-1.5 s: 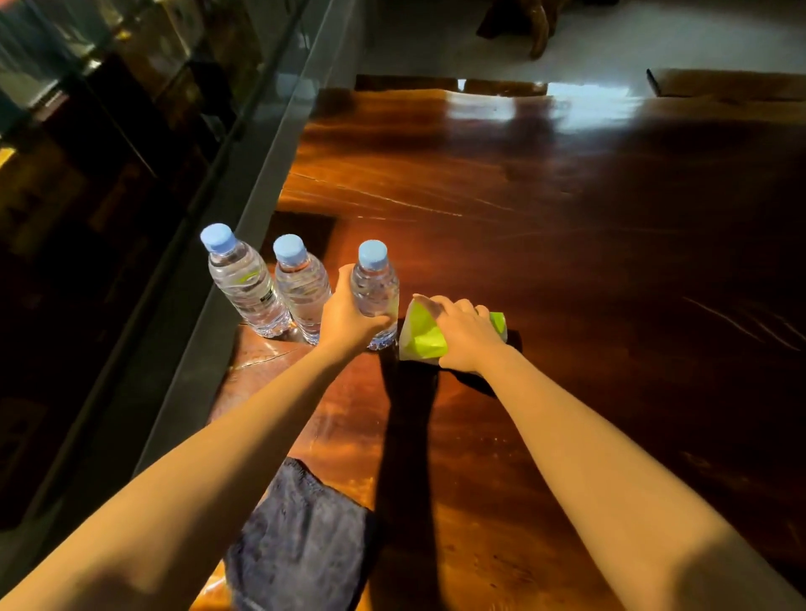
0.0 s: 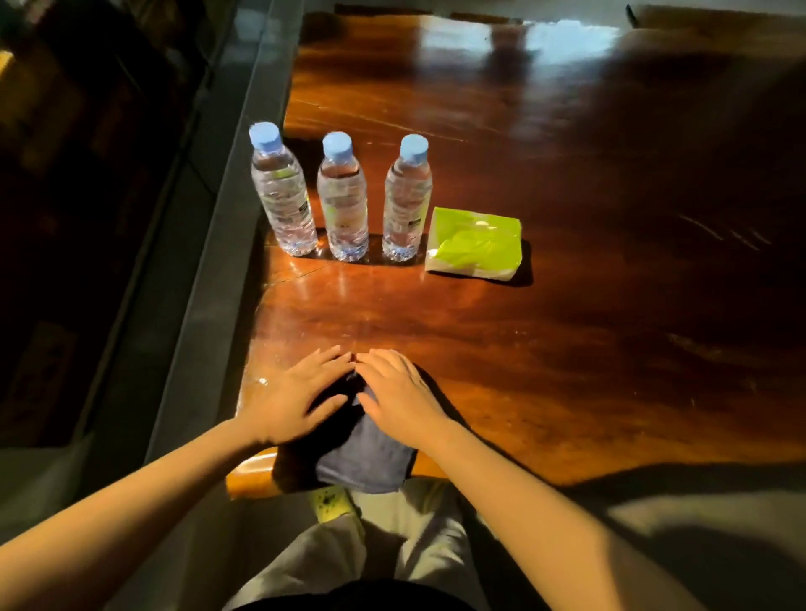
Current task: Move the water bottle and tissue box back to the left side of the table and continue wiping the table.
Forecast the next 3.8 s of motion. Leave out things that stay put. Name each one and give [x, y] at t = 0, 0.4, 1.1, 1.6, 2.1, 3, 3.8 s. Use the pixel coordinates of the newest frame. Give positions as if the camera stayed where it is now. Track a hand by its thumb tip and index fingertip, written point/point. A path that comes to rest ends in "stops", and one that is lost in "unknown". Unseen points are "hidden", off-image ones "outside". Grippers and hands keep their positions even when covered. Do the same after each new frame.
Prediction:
dark gray cloth: [356, 435] [343, 430] [308, 388] [228, 439] outside hidden hidden
left hand: [345, 395]/[353, 357] [332, 464]/[340, 378] [286, 384]/[299, 368] [227, 451]/[238, 431] outside unknown
right hand: [357, 390]/[352, 355] [329, 468]/[349, 379] [323, 394]/[308, 353] [250, 420]/[229, 422] outside unknown

